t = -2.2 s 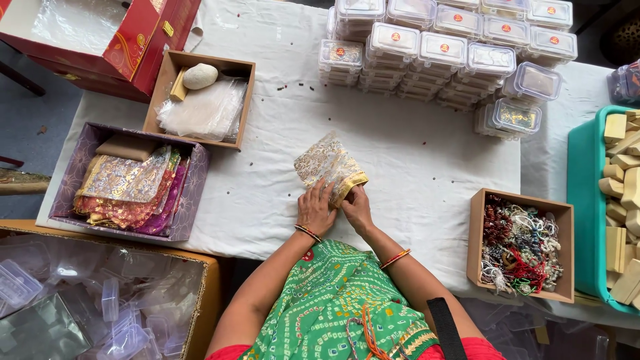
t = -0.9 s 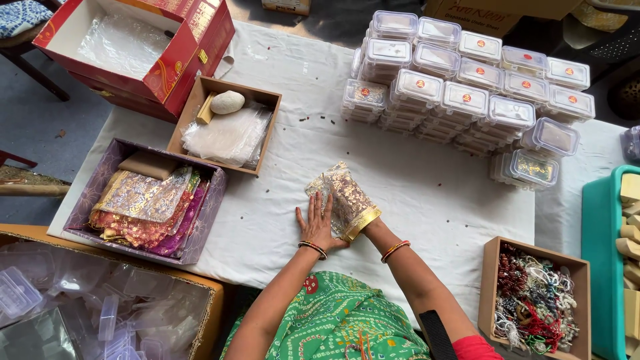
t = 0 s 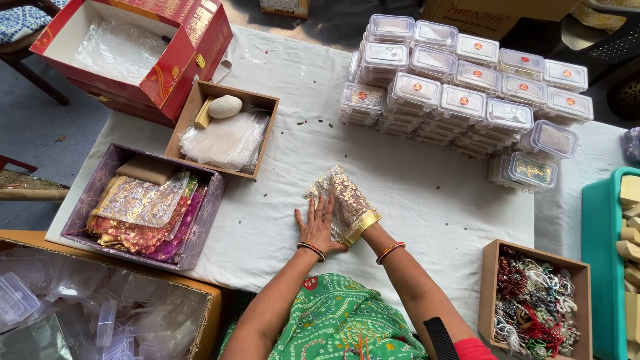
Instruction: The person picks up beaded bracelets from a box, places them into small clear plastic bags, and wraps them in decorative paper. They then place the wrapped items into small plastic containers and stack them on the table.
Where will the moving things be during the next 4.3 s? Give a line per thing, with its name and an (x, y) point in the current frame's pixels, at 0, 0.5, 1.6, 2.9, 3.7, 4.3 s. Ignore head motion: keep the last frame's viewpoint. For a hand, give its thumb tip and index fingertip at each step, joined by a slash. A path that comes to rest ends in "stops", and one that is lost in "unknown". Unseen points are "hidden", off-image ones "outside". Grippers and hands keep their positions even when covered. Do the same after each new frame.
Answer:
gold-patterned decorative pouch: (345, 204) (346, 205) (350, 219) (366, 232) (358, 220) (359, 231)
left hand: (346, 253)/(329, 196) (342, 234)/(321, 186) (342, 223)/(341, 217) (327, 226)/(332, 222) (349, 226)/(338, 207) (348, 231)/(348, 227)
right hand: (330, 202)/(329, 184) (337, 222)/(338, 198) (375, 228)/(370, 222) (402, 221)/(398, 220) (361, 221)/(354, 219) (364, 229)/(359, 225)

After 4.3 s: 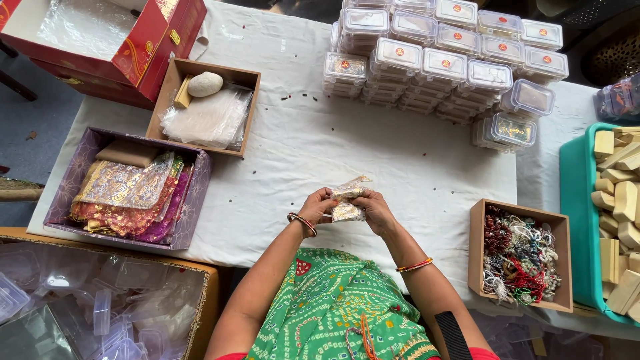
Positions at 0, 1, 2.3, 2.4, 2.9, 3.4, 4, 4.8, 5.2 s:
gold-patterned decorative pouch: (348, 200) (352, 193) (333, 210) (333, 207) (342, 211) (341, 214) (363, 205) stops
left hand: (338, 201)/(337, 198) (342, 209)/(343, 197) (330, 206)/(332, 198) (329, 201)/(331, 197) (338, 206)/(338, 198) (339, 206)/(337, 199) (123, 251)/(72, 271) (186, 295)/(174, 285) (108, 299)/(80, 299)
right hand: (352, 198)/(347, 195) (349, 210)/(345, 200) (346, 216)/(340, 212) (343, 222)/(338, 206) (345, 209)/(346, 202) (345, 206)/(339, 198) (371, 196)/(365, 193) stops

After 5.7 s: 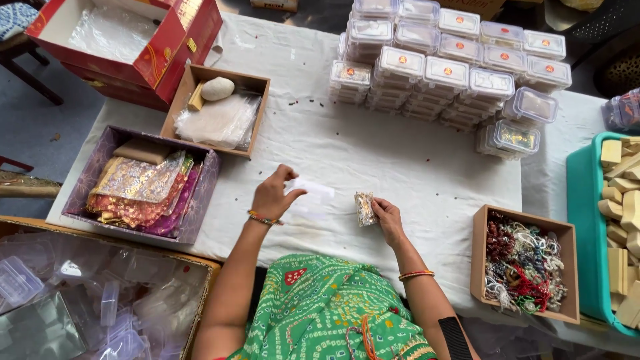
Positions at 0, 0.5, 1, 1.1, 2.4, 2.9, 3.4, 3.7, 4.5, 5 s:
gold-patterned decorative pouch: (366, 208) (367, 210) (370, 209) (375, 205) (341, 203) (328, 208) (330, 209) (333, 208) hidden hidden
clear plastic container with red sticker: (310, 198) (330, 192) (336, 196) (337, 198) (336, 199) (334, 197) (334, 197) (333, 199) (340, 209) (348, 214)
left hand: (307, 191)/(291, 175) (325, 213)/(310, 215) (319, 203)/(333, 177) (326, 204)/(331, 178) (339, 221)/(323, 184) (337, 222)/(323, 184) (327, 205)/(324, 183) (328, 206)/(315, 180) (331, 219)/(330, 198) (339, 215)/(342, 203)
right hand: (373, 201)/(367, 198) (376, 204)/(369, 200) (379, 203)/(373, 198) (383, 201)/(378, 196) (350, 199)/(347, 193) (330, 206)/(331, 203) (336, 210)/(339, 206) (337, 209)/(343, 184) (356, 219)/(354, 195) (356, 226)/(365, 188)

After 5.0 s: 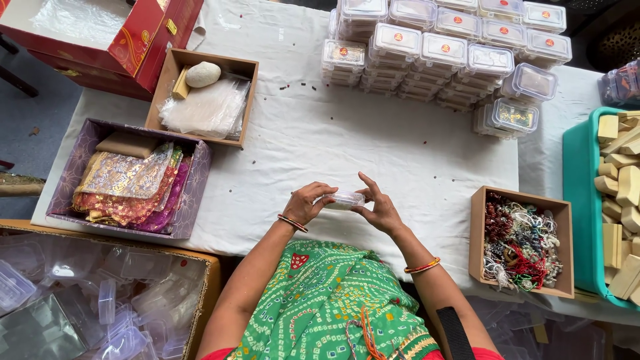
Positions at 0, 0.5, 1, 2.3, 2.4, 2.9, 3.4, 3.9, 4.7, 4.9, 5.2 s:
clear plastic container with red sticker: (343, 200) (347, 194) (340, 197) (340, 204) (341, 203) (346, 200) (460, 154) (519, 120) (517, 112) stops
left hand: (333, 201)/(337, 189) (339, 207)/(339, 186) (339, 213)/(337, 185) (337, 229)/(338, 193) (338, 223)/(337, 189) (330, 220)/(341, 191) (333, 217)/(335, 176) (323, 228)/(317, 185) stops
right hand: (351, 211)/(359, 173) (358, 201)/(360, 178) (352, 209)/(350, 195) (352, 205)/(354, 195) (354, 205)/(354, 194) (367, 197)/(371, 181) (458, 158)/(465, 155) (521, 122)/(533, 135) (558, 167)/(559, 168) (530, 204)/(538, 204) (504, 216)/(523, 215)

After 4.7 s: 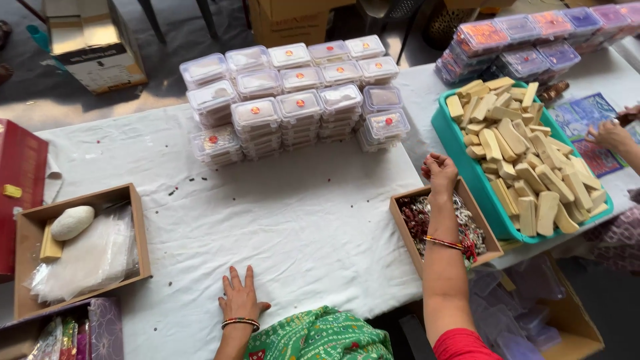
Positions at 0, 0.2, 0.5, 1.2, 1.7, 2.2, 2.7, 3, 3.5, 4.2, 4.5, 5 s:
beaded bracelet: hidden hidden hidden hidden (352, 201) (269, 241) (278, 263) (262, 257) (261, 249) (258, 249) (257, 240) (263, 244)
left hand: (270, 309)/(249, 266) (269, 307)/(247, 266) (269, 306)/(247, 266) (270, 305)/(246, 269) (298, 261)/(291, 238) (243, 242)/(258, 245) (272, 255)/(279, 253) (252, 237)/(257, 229) (245, 237)/(255, 229) (245, 234)/(255, 228) (256, 240)/(259, 233) (254, 240)/(258, 245)
right hand: (430, 155)/(432, 154) (429, 190)/(435, 187) (416, 210)/(429, 202) (431, 197)/(433, 193) (353, 203)/(350, 198) (286, 232)/(291, 234) (278, 253)/(278, 249) (264, 244)/(260, 253) (267, 234)/(264, 240) (267, 237)/(268, 240) (267, 246)/(267, 242) (270, 237)/(269, 231)

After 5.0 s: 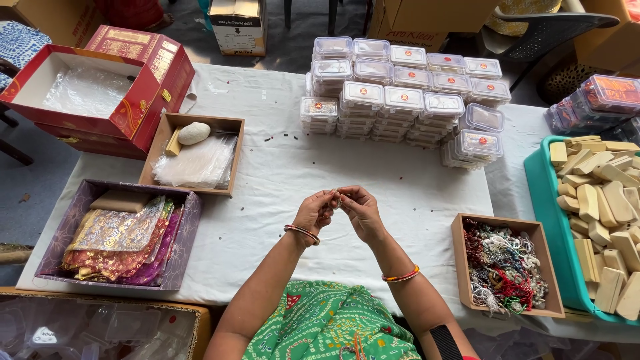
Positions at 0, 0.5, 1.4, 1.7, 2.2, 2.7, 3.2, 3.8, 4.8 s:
beaded bracelet: (337, 199) (323, 196) (306, 214) (301, 219) (333, 228) (332, 228) (333, 223) (321, 220) (313, 223)
small clear plastic bag: hidden hidden hidden hidden hidden (204, 151) (278, 179) (289, 206) (292, 212)
left hand: (332, 192)/(334, 197) (325, 197)/(328, 200) (290, 221)/(289, 220) (257, 182)/(253, 180) (207, 163)/(209, 157) (205, 163)/(204, 162) (271, 185)/(272, 184) (284, 210)/(289, 199) (290, 209)/(296, 205)
right hand: (344, 196)/(345, 191) (335, 200)/(330, 192) (288, 204)/(274, 203) (307, 203)/(293, 205) (339, 211)/(328, 214) (335, 212)/(326, 214) (340, 209)/(329, 210) (325, 207)/(317, 207) (307, 214)/(306, 214)

